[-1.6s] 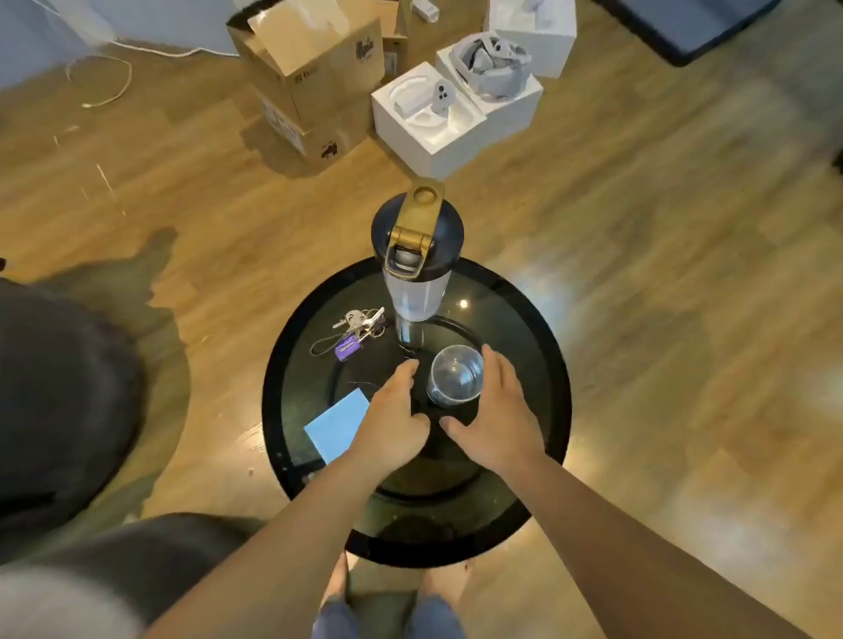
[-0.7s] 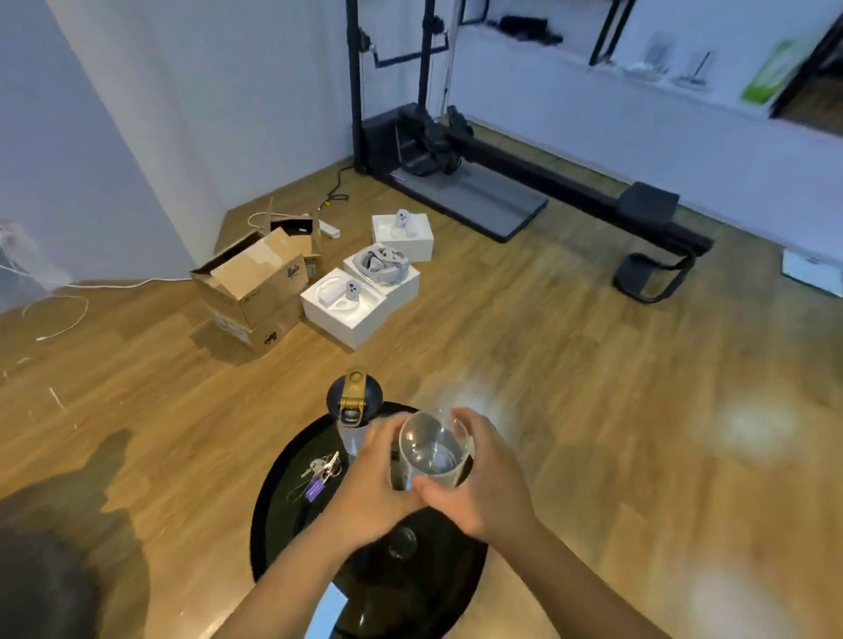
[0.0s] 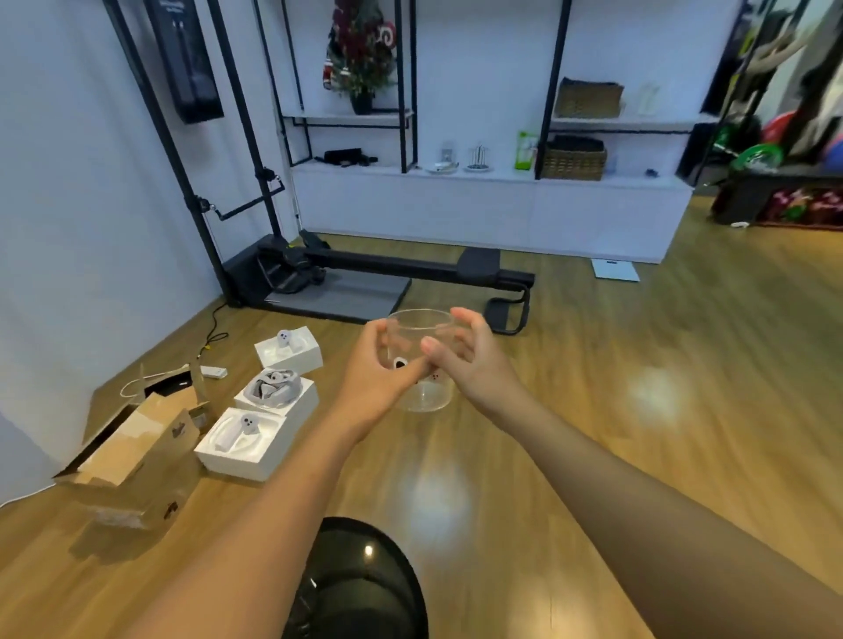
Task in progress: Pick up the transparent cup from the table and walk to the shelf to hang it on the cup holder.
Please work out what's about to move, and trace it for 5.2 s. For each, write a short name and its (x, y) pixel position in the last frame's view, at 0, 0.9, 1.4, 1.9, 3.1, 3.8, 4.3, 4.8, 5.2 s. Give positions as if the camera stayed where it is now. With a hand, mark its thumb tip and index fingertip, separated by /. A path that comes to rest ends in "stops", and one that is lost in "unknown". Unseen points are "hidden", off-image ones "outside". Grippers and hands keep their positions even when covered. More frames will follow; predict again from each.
clear glass cup with cartoon print: (421, 358) (611, 191) (630, 160) (597, 131) (524, 120) (492, 123) (488, 129) (486, 136) (486, 144)
left hand: (440, 358)/(411, 323) (619, 177)/(603, 189) (630, 158)/(621, 161) (598, 129)/(589, 131) (523, 119)/(521, 123) (488, 125)/(488, 129) (486, 133)/(485, 130) (484, 137)/(484, 136) (484, 147)/(485, 145)
right hand: (420, 342)/(447, 308) (610, 200)/(620, 186) (633, 165)/(637, 157) (601, 133)/(599, 134) (529, 117)/(527, 119) (492, 121)/(491, 118) (487, 133)/(488, 128) (485, 141)/(485, 138) (485, 148)/(485, 146)

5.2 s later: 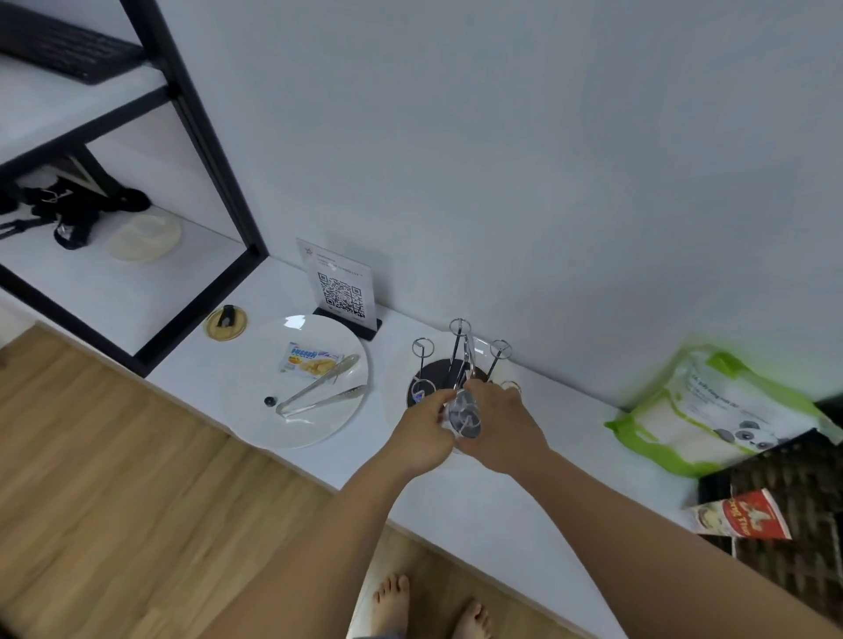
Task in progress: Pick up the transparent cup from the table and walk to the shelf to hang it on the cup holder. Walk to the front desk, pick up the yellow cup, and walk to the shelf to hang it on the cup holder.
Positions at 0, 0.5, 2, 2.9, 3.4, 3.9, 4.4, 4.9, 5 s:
clear glass cup with cartoon print: (462, 414) (457, 418) (550, 576) hidden hidden hidden hidden hidden hidden
left hand: (448, 431)/(462, 396) (440, 444)/(451, 404) (757, 608)/outside unknown
right hand: (451, 437)/(464, 403) (447, 444)/(457, 396) outside unknown

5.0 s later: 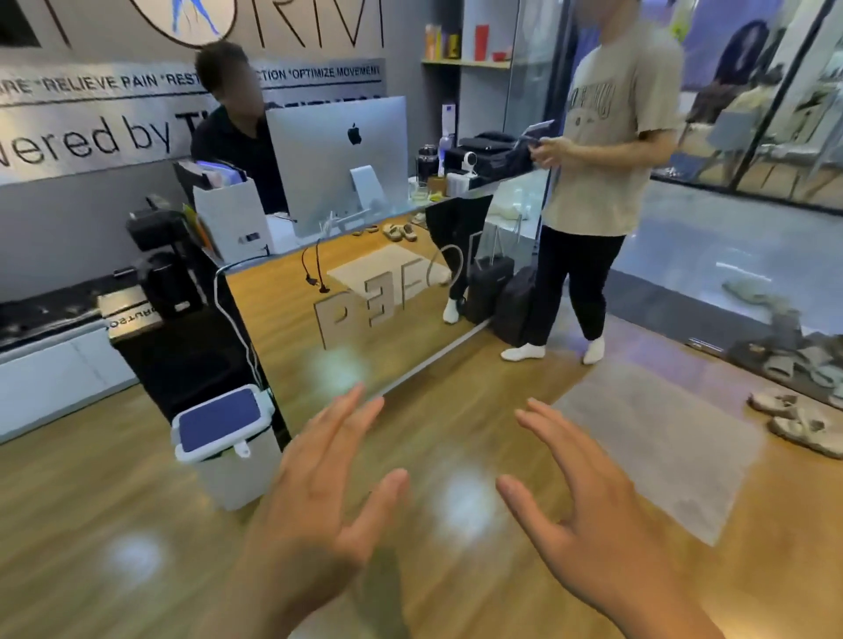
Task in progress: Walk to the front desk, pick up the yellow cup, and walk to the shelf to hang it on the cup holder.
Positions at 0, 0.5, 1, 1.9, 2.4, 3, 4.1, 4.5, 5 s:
pale yellow glass cup: (418, 190) (418, 190) (418, 190) (418, 190) (415, 192) (425, 173) (374, 238) (420, 369) outside
left hand: (400, 483)/(384, 392) (403, 253)/(397, 236) (403, 194)/(399, 186) (415, 179)/(406, 178) (417, 188)/(407, 191) (432, 187)/(413, 182) (390, 249)/(358, 240) (424, 335)/(418, 368) outside
right hand: (497, 485)/(506, 418) (434, 266)/(440, 250) (427, 209)/(430, 195) (418, 185)/(422, 173) (413, 196)/(413, 181) (423, 175)/(420, 161) (405, 226)/(342, 208) (443, 332)/(365, 349) outside

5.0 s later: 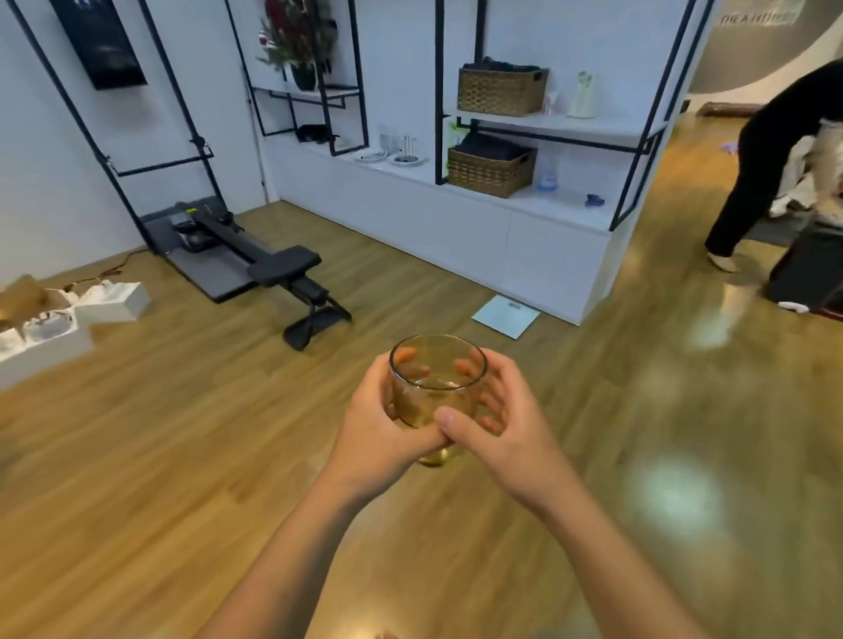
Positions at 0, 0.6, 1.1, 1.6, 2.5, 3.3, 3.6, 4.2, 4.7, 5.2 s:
pale yellow glass cup: (436, 395) (430, 222) (422, 170) (393, 152) (358, 124) (366, 118) (373, 119) (394, 129) (395, 134) (396, 145)
left hand: (456, 430)/(426, 357) (442, 217)/(419, 191) (435, 158)/(409, 148) (393, 133)/(381, 143) (361, 123)/(345, 117) (368, 119)/(365, 112) (375, 118)/(371, 114) (394, 128)/(394, 127) (395, 134)/(396, 132) (395, 144)/(395, 141)
right hand: (436, 417)/(460, 355) (451, 210)/(442, 214) (434, 164)/(416, 174) (400, 142)/(395, 153) (360, 112)/(362, 113) (360, 117)/(363, 109) (369, 117)/(372, 110) (389, 125)/(394, 122) (390, 129)/(396, 127) (395, 136)/(398, 137)

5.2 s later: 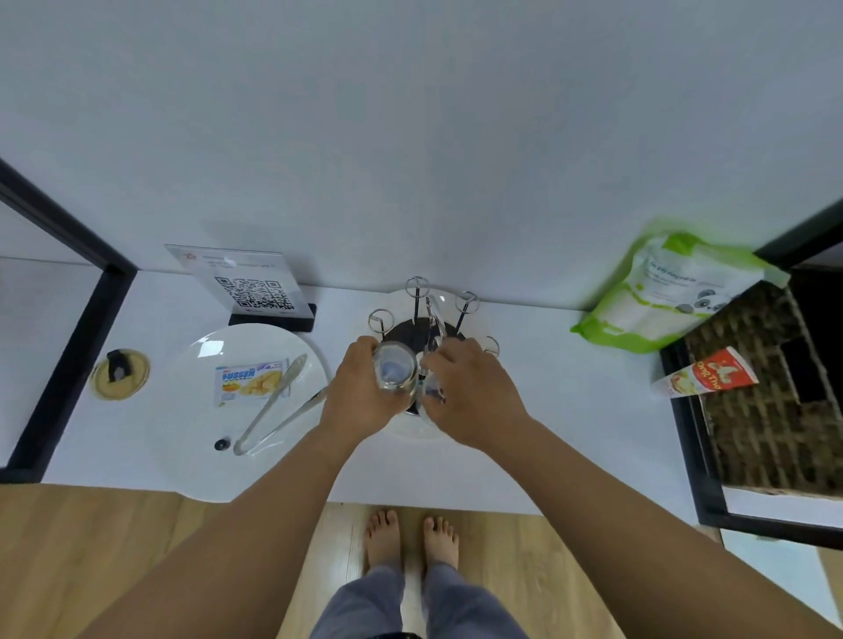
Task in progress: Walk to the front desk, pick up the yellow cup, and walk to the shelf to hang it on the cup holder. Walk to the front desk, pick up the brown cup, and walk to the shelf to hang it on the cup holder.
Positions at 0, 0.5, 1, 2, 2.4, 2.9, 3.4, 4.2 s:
left hand: (416, 394)/(383, 355) (416, 404)/(381, 350) (394, 363)/(378, 329) outside unknown
right hand: (426, 388)/(425, 363) (441, 411)/(441, 387) (468, 405)/(466, 373) outside unknown

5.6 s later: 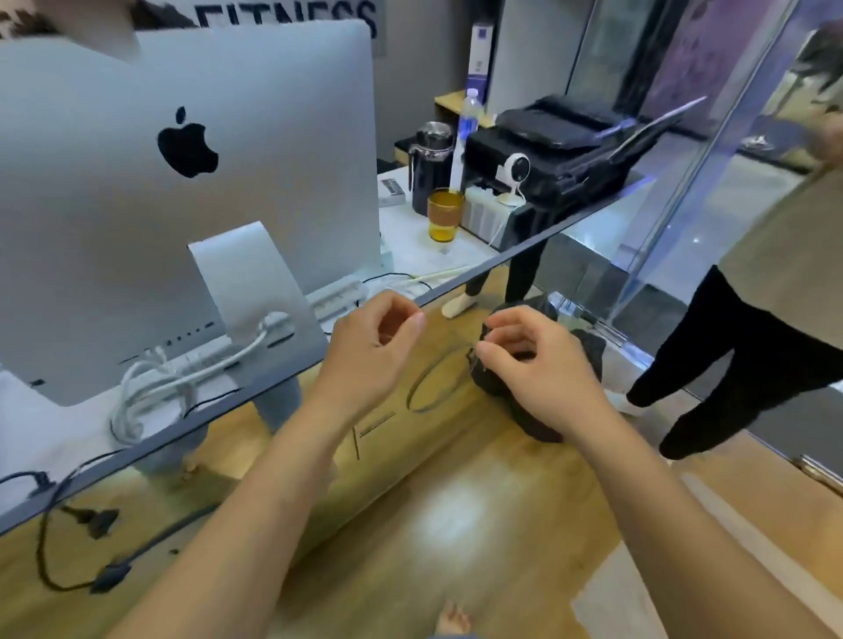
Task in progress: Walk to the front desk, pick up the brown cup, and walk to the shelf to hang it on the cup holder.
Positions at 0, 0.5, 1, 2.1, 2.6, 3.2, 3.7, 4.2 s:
brown amber glass cup: (445, 215) (445, 215) (446, 207) (435, 180) (335, 497) hidden hidden hidden
left hand: (421, 315)/(426, 327) (436, 207)/(426, 196) (440, 215)/(420, 194) (444, 201)/(399, 172) (395, 493)/(222, 529) unknown
right hand: (476, 343)/(480, 327) (452, 212)/(472, 191) (438, 216)/(457, 203) (465, 186)/(426, 168) (436, 525)/(286, 468) unknown

